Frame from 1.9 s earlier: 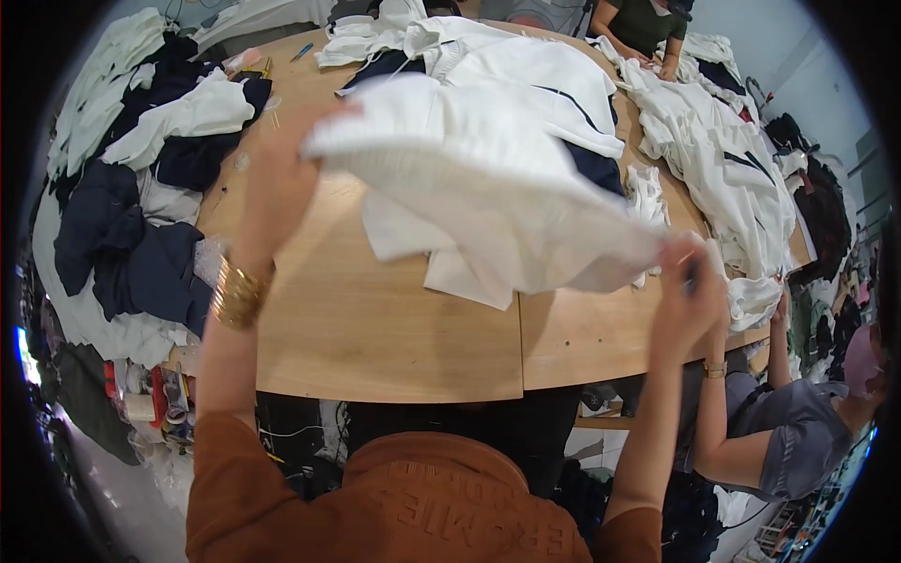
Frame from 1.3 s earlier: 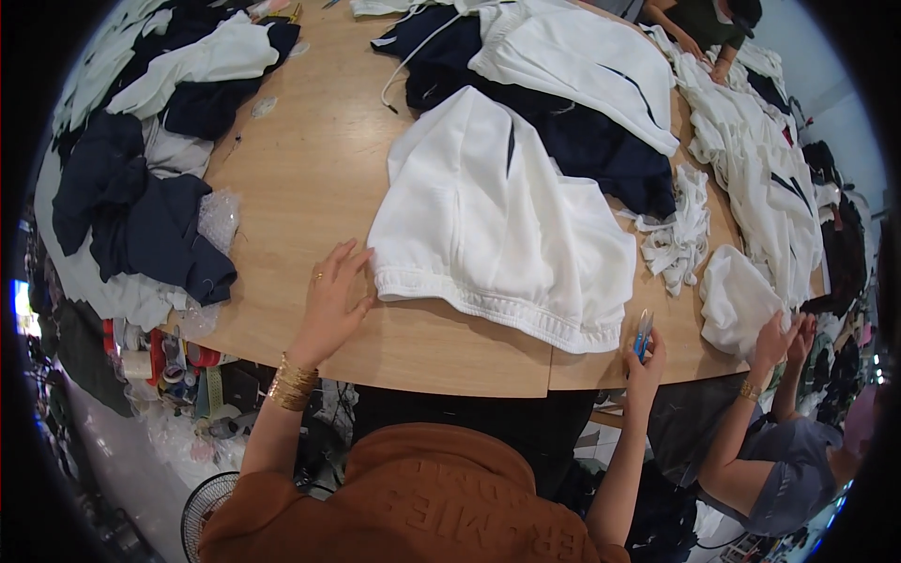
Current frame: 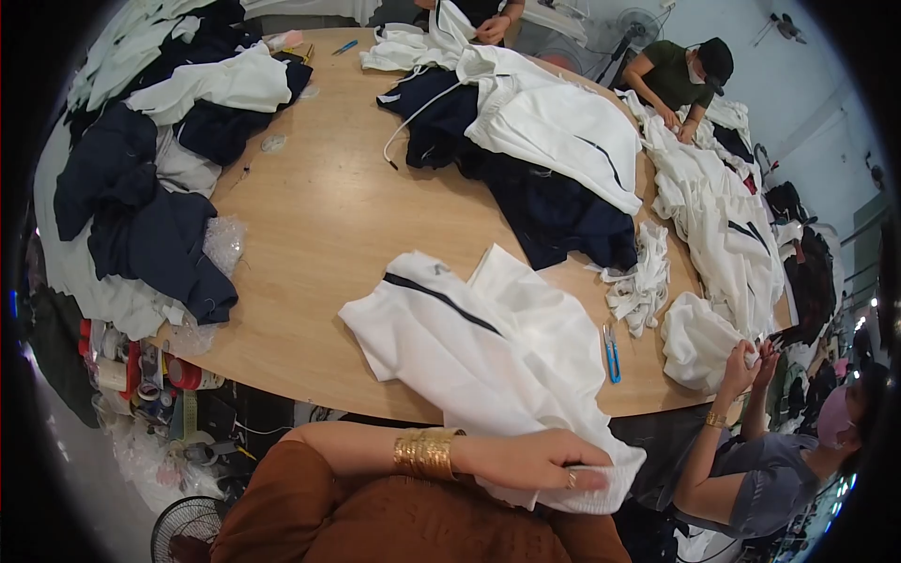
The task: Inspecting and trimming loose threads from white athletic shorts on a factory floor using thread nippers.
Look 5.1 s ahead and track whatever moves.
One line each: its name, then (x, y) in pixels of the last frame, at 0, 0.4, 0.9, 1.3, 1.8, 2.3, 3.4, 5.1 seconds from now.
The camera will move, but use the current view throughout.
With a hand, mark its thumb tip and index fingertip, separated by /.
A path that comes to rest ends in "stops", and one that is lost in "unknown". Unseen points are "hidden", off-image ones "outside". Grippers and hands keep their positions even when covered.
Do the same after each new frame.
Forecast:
white athletic shorts with navy stripes: (500, 366) (482, 331) (619, 264) (512, 337) (439, 325) (452, 345) (470, 270) (447, 339)
left hand: (600, 480)/(588, 482) (373, 267)/(377, 248) (443, 228)/(416, 164) (399, 287)/(384, 245) (482, 345)/(489, 314) (358, 247)/(385, 254) (323, 254)/(319, 223) (403, 277)/(412, 242)
right hand: (494, 393)/(486, 373) (538, 298)/(523, 283) (763, 402)/(776, 322) (682, 329)/(664, 305) (436, 346)/(428, 319) (539, 303)/(525, 287) (611, 332)/(616, 330) (572, 312)/(575, 294)

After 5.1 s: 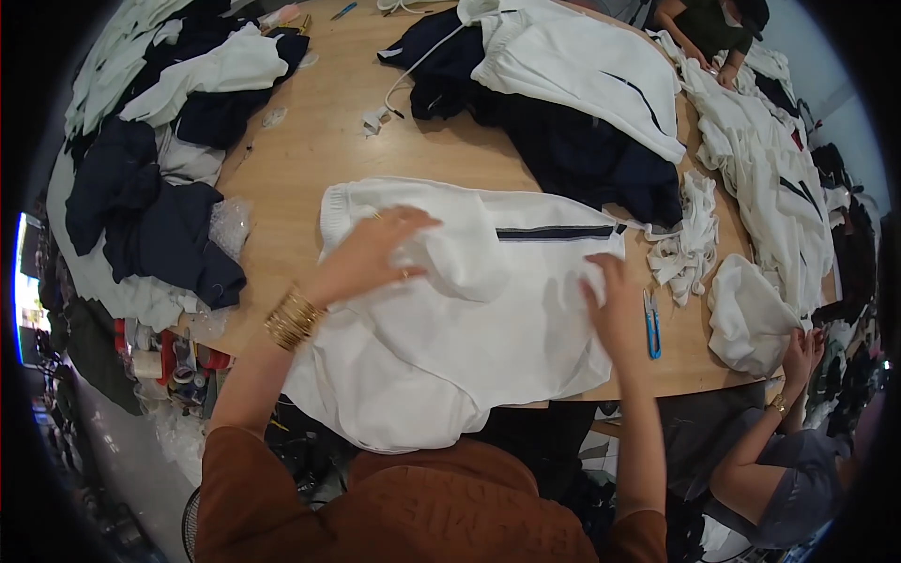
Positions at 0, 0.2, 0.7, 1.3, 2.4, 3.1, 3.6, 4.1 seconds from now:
white athletic shorts with navy stripes: (458, 310) (457, 312) (473, 302) (472, 309) (484, 310) (457, 297) (439, 325) (445, 267)
left hand: (405, 243)/(412, 203) (425, 234)/(434, 213) (390, 235)/(398, 211) (323, 269)/(320, 234) (537, 136)/(528, 151) (349, 290)/(332, 272) (240, 208)/(241, 179) (308, 234)/(306, 222)
right hand: (605, 275)/(608, 254) (579, 312)/(594, 282) (602, 354)/(614, 339) (602, 355)/(613, 357) (596, 388)/(605, 393) (444, 393)/(463, 355) (612, 351)/(634, 281) (576, 300)/(586, 288)

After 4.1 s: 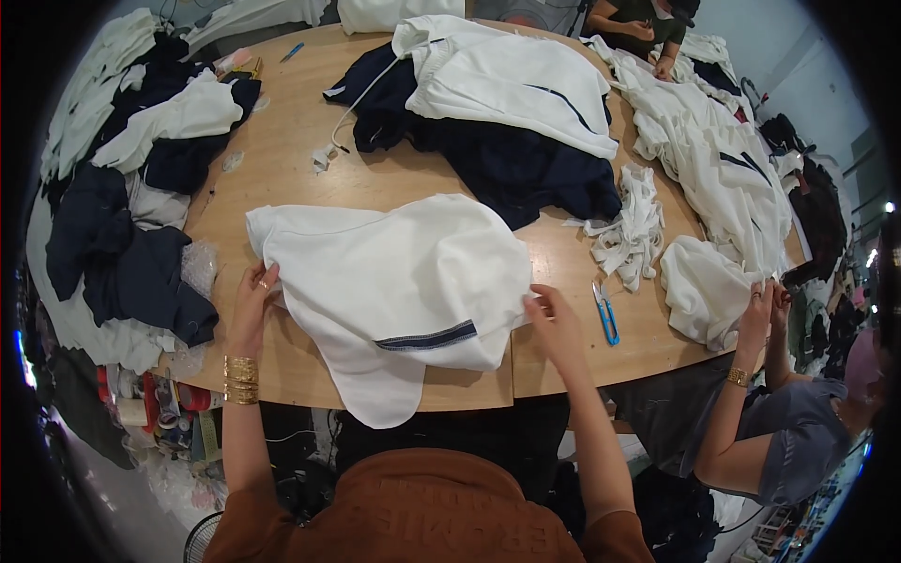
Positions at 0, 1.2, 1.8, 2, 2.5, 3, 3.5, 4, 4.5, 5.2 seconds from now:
white athletic shorts with navy stripes: (401, 289) (447, 285) (416, 277) (417, 281) (401, 281) (380, 307) (379, 260) (384, 319) (374, 322) (389, 303)
blue thread nippers: (605, 314) (605, 314) (605, 314) (605, 314) (605, 314) (605, 314) (606, 311) (606, 308) (612, 312) (400, 368)
left hand: (273, 269)/(271, 259) (243, 184)/(255, 172) (255, 286)/(255, 267) (259, 288)/(250, 262) (250, 296)/(241, 283) (211, 318)/(214, 262) (207, 267)/(182, 209) (287, 356)/(293, 346) (312, 350)/(316, 331) (353, 336)/(352, 314)
right hand: (525, 302)/(535, 290) (644, 226)/(630, 230) (572, 369)/(572, 351) (591, 360)/(593, 346) (551, 368)/(563, 349) (671, 320)/(660, 310) (727, 285)/(732, 267) (610, 334)/(616, 321) (619, 316)/(622, 305) (387, 366)/(378, 346)

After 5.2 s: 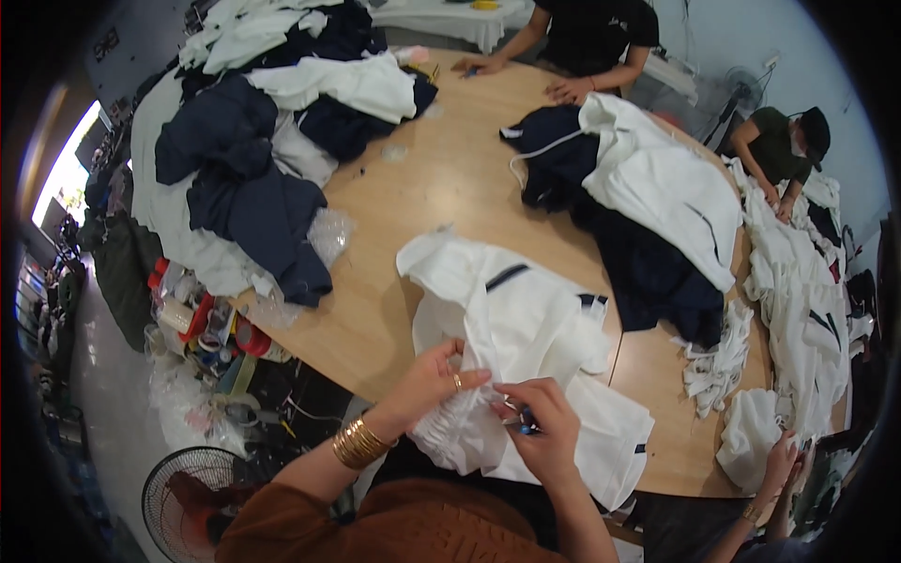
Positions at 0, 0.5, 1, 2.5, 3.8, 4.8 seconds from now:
white athletic shorts with navy stripes: (514, 352) (526, 356) (527, 356) (529, 364) (533, 367) (533, 372)
blue thread nippers: (522, 417) (520, 424) (588, 397) (548, 420) (578, 435) (565, 436)
left hand: (483, 372)/(483, 350) (497, 376)/(498, 354) (513, 371)/(511, 340) (519, 388)/(517, 348) (529, 387)/(520, 375) (538, 398)/(523, 385)
right hand: (501, 408)/(506, 390) (513, 419)/(503, 401) (560, 388)/(553, 393) (532, 424)/(554, 412) (537, 421)/(547, 410) (537, 427)/(549, 418)

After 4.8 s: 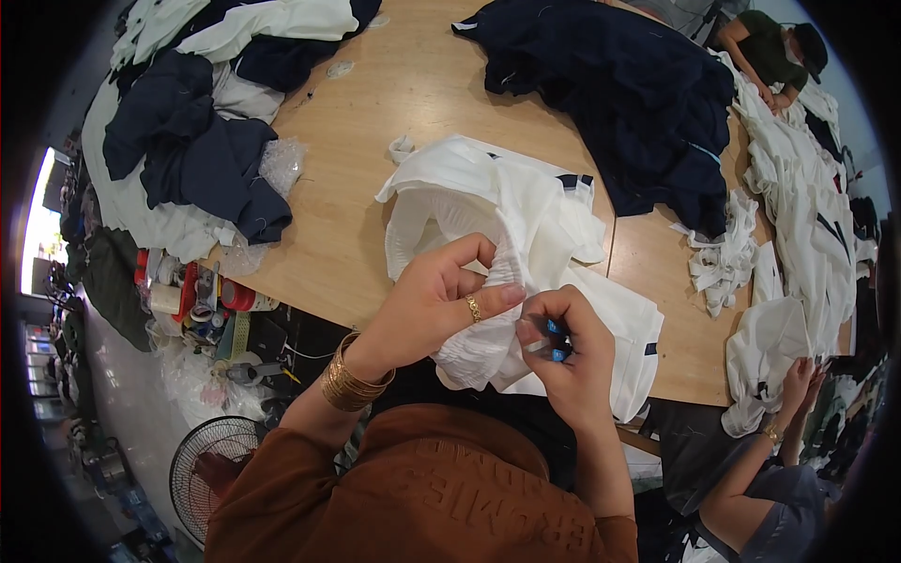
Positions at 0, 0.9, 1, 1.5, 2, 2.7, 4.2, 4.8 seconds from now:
white athletic shorts with navy stripes: (514, 267) (518, 264) (520, 264) (521, 265) (522, 264) (528, 265) stops
blue thread nippers: (555, 341) (572, 332) (579, 345) (577, 332) (567, 330) (600, 339) (572, 340) (607, 325)
left hand: (514, 294)/(496, 281) (505, 293)/(486, 240) (506, 290)/(482, 231) (514, 312)/(497, 221) (514, 315)/(501, 221) (514, 334)/(524, 238) (512, 345)/(530, 246) (511, 348)/(513, 224)
right hand: (521, 331)/(534, 319) (552, 330)/(556, 305) (548, 339)/(559, 316) (560, 339)/(579, 323) (554, 335)/(574, 316) (548, 320)/(563, 297) (553, 348)/(577, 328) (580, 325)/(580, 308)

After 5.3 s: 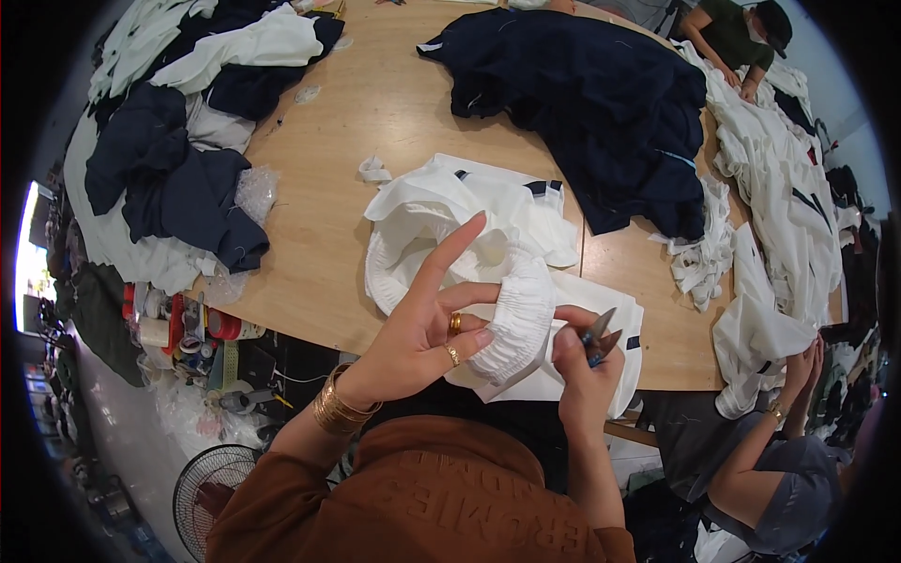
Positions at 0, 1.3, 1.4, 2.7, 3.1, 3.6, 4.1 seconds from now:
white athletic shorts with navy stripes: (500, 279) (540, 284) (536, 284) (479, 267) (492, 276) (497, 280) (499, 279)
blue thread nippers: (598, 341) (661, 281) (657, 288) (648, 361) (717, 342) (679, 344) (667, 336)
left hand: (485, 339)/(473, 224) (486, 279)/(494, 272) (482, 273)/(493, 266) (413, 275)/(394, 253) (332, 201)/(339, 197) (334, 237)/(340, 230) (346, 212)/(365, 219)
right hand: (548, 330)/(552, 317) (630, 269)/(634, 248) (624, 276)/(631, 254) (635, 353)/(639, 358) (706, 320)/(705, 323) (667, 342)/(672, 339) (663, 351)/(687, 332)

